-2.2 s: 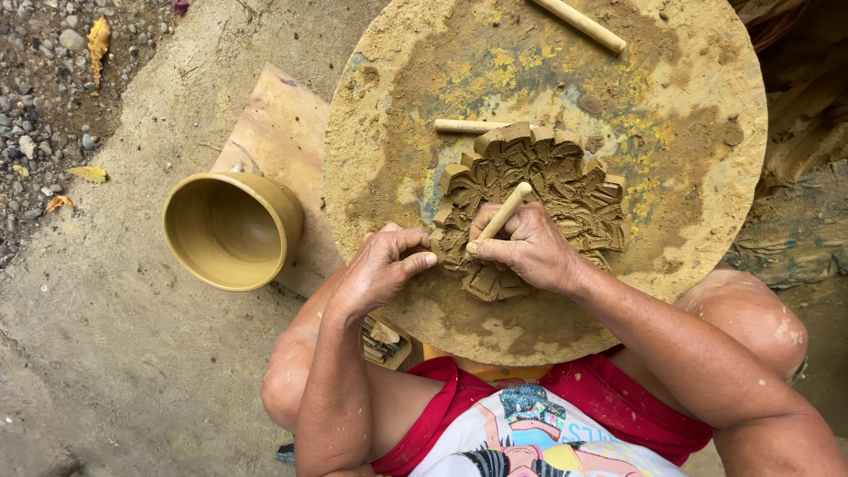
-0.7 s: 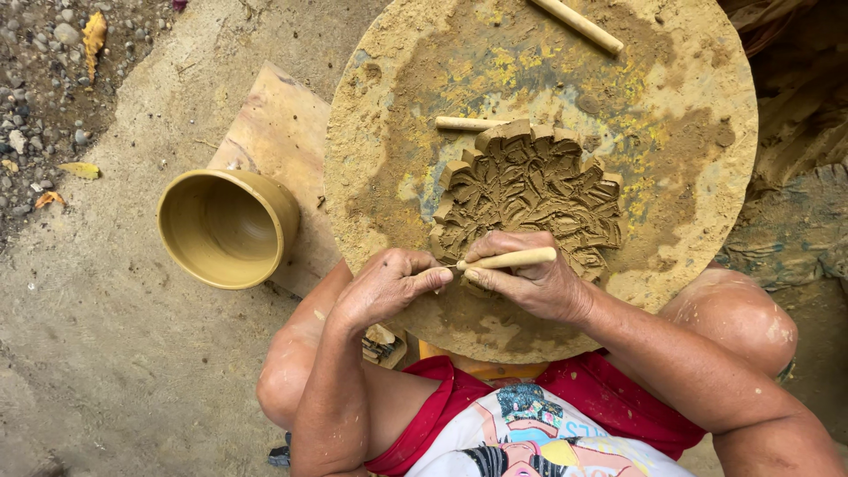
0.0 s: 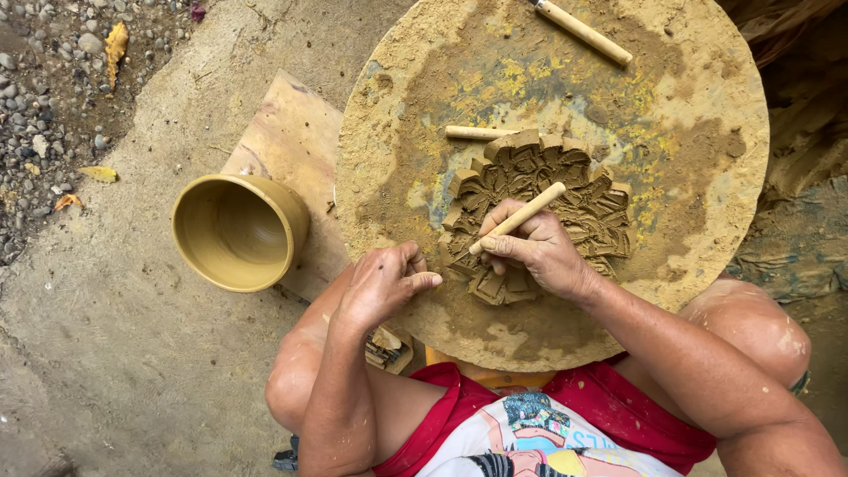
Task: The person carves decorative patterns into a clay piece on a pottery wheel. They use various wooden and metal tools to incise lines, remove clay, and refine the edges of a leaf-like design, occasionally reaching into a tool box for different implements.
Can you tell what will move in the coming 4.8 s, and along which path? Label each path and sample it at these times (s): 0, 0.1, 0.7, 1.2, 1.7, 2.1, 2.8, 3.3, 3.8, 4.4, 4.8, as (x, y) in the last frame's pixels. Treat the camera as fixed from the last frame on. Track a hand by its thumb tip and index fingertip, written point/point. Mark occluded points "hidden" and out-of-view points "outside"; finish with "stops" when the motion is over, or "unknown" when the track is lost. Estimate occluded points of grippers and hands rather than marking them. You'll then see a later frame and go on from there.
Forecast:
wooden-handled clay carving tool: (517, 219) (515, 218) (509, 216) (509, 216) (507, 219) (507, 218) (505, 220) (497, 265) (514, 249) (511, 252) (506, 255)
left hand: (442, 282)/(414, 276) (442, 280)/(414, 277) (443, 284)/(415, 275) (441, 288)/(414, 275) (440, 290)/(414, 276) (440, 288)/(414, 276) (442, 289)/(415, 275) (445, 282)/(432, 290) (439, 290)/(415, 273) stops
right hand: (486, 239)/(485, 239) (485, 238)/(484, 238) (480, 238)/(481, 241) (481, 241)/(484, 243) (478, 241)/(479, 241) (478, 242)/(481, 242) (479, 249)/(486, 252) (467, 283)/(465, 269) (476, 263)/(473, 257) (474, 266)/(472, 259) (471, 269)/(472, 265)

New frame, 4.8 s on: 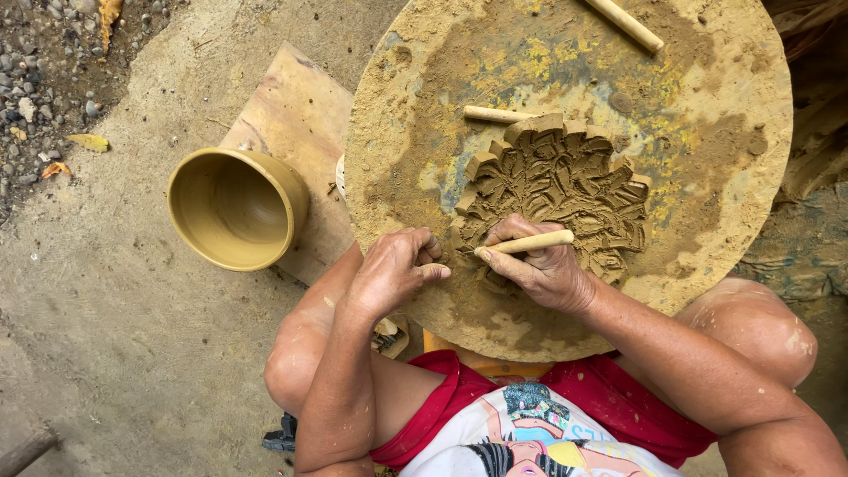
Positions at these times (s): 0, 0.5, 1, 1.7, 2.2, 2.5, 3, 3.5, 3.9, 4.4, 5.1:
wooden-handled clay carving tool: (523, 244) (520, 250) (514, 252) (521, 243) (523, 251) (518, 264) (511, 274) stops
left hand: (448, 276)/(428, 255) (447, 275)/(429, 255) (448, 275)/(429, 255) (462, 269)/(440, 252) (447, 270)/(427, 251) (451, 270)/(430, 247) (451, 269)/(432, 245) (455, 270)/(435, 239) (455, 269)/(436, 237) (457, 267)/(438, 237) (457, 265)/(439, 227)
right hand: (486, 256)/(487, 251) (485, 259)/(493, 261) (486, 261)/(497, 263) (487, 257)/(490, 253) (482, 256)/(490, 245) (475, 262)/(482, 248) (465, 264)/(474, 249) stops

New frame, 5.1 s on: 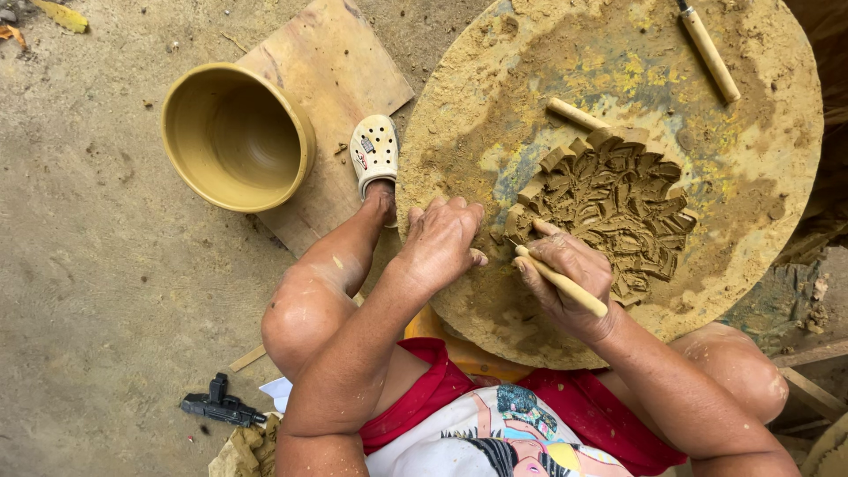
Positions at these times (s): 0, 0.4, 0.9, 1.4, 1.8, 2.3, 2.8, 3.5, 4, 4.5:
wooden-handled clay carving tool: (560, 281) (561, 283) (554, 287) (568, 283) (597, 253) (576, 254) stops
left hand: (483, 266)/(473, 225) (482, 264)/(472, 225) (482, 265)/(472, 226) (480, 271)/(469, 231) (485, 260)/(466, 253) (469, 261)/(460, 229) stops
right hand: (517, 259)/(528, 251) (517, 260)/(529, 251) (515, 261)/(523, 263) (520, 266)/(525, 271) (541, 261)/(539, 252) (535, 255)/(529, 249) (537, 253)/(531, 246) (532, 254)/(527, 249) (528, 257)/(534, 257) (531, 257)/(540, 259)

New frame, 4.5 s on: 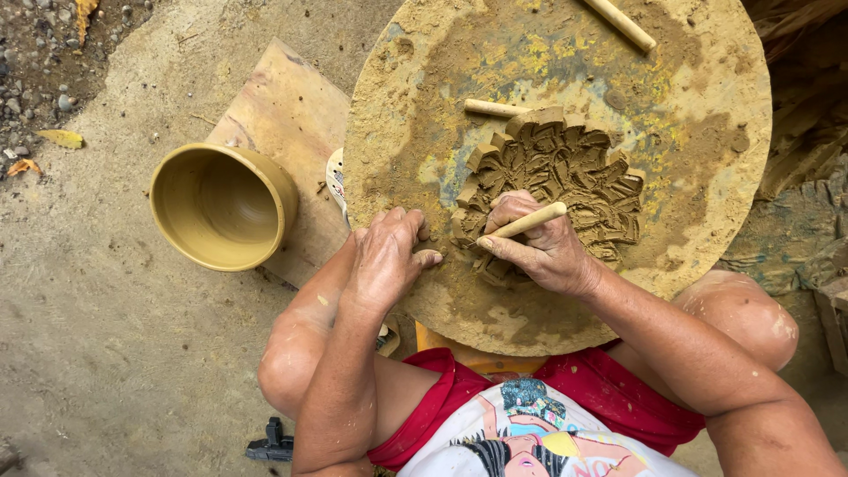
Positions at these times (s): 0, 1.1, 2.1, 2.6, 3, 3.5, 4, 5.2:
wooden-handled clay carving tool: (522, 224) (517, 228) (515, 249) (511, 247) (526, 201) (516, 199) (512, 199) (537, 213)
left hand: (440, 261)/(421, 235) (439, 260)/(421, 236) (436, 258)/(419, 234) (456, 251)/(441, 230) (432, 236)/(421, 227) (434, 243)/(418, 218) (432, 243)/(416, 218) (481, 241)/(466, 209)
right hand: (483, 243)/(495, 241) (484, 250)/(494, 239) (483, 256)/(501, 263) (474, 263)/(471, 239) (492, 226)/(495, 221) (485, 224)/(490, 221) (482, 229)/(491, 222) (503, 231)/(496, 208)

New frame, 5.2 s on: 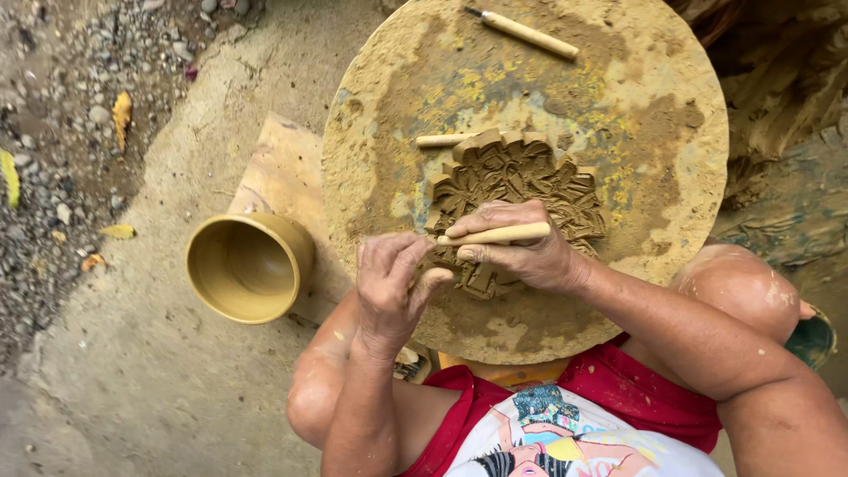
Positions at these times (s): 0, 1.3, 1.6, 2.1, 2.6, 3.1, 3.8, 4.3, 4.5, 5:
wooden-handled clay carving tool: (493, 235) (647, 178) (624, 196) (533, 314) (520, 324) (519, 323) (520, 317) (520, 303) stops
left hand: (448, 270)/(427, 244) (413, 295)/(412, 283) (427, 292)/(424, 282) (455, 298)/(461, 285) (460, 300)/(469, 289) (459, 299)/(468, 289) (464, 300)/(471, 290) (468, 300)/(474, 290) (468, 300)/(474, 290) (460, 299)/(470, 287)
right hand: (465, 257)/(454, 237) (597, 188)/(598, 170) (574, 206)/(569, 197) (495, 313)/(500, 303) (485, 313)/(488, 307) (482, 311)/(488, 307) (483, 308)/(485, 299) (482, 297)/(484, 287) stops

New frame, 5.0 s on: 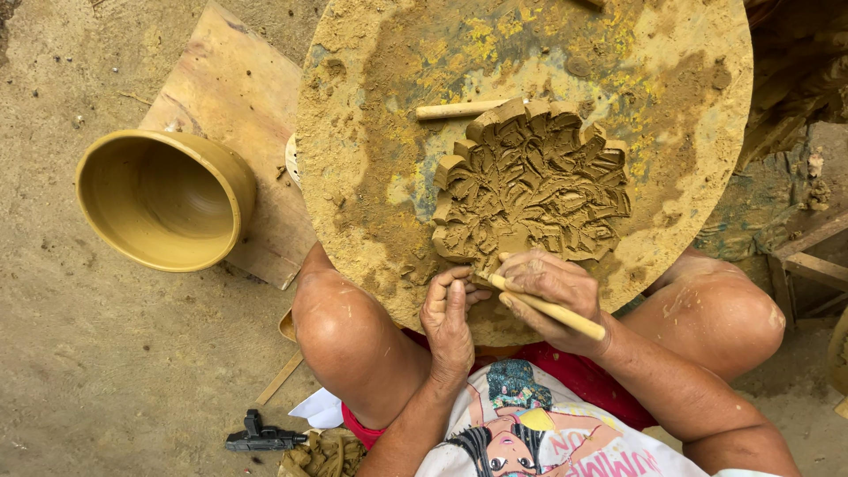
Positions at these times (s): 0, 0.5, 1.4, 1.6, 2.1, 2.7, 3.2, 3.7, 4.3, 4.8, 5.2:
wooden-handled clay carving tool: (546, 306) (546, 307) (528, 304) (522, 313) (524, 294) (530, 307) (532, 293) (519, 294) (541, 292) (676, 227) (714, 241)
left hand: (457, 282)/(468, 270) (449, 286)/(456, 278) (454, 290)/(462, 271) (457, 284)/(468, 280) (471, 284)/(463, 267) (457, 287)/(465, 267) (461, 282)/(466, 275) (469, 278)/(469, 265) (465, 278)/(470, 270) (443, 239)/(397, 207) (431, 216)/(381, 187)
right hand: (499, 297)/(508, 286) (498, 297)/(508, 292) (484, 294)/(493, 286) (482, 305)/(491, 297) (487, 282)/(496, 279) (485, 295)/(495, 284) (489, 287)/(495, 280) (482, 279)/(494, 276) (496, 291)/(499, 276) (622, 221)/(634, 213) (661, 231)/(673, 226)

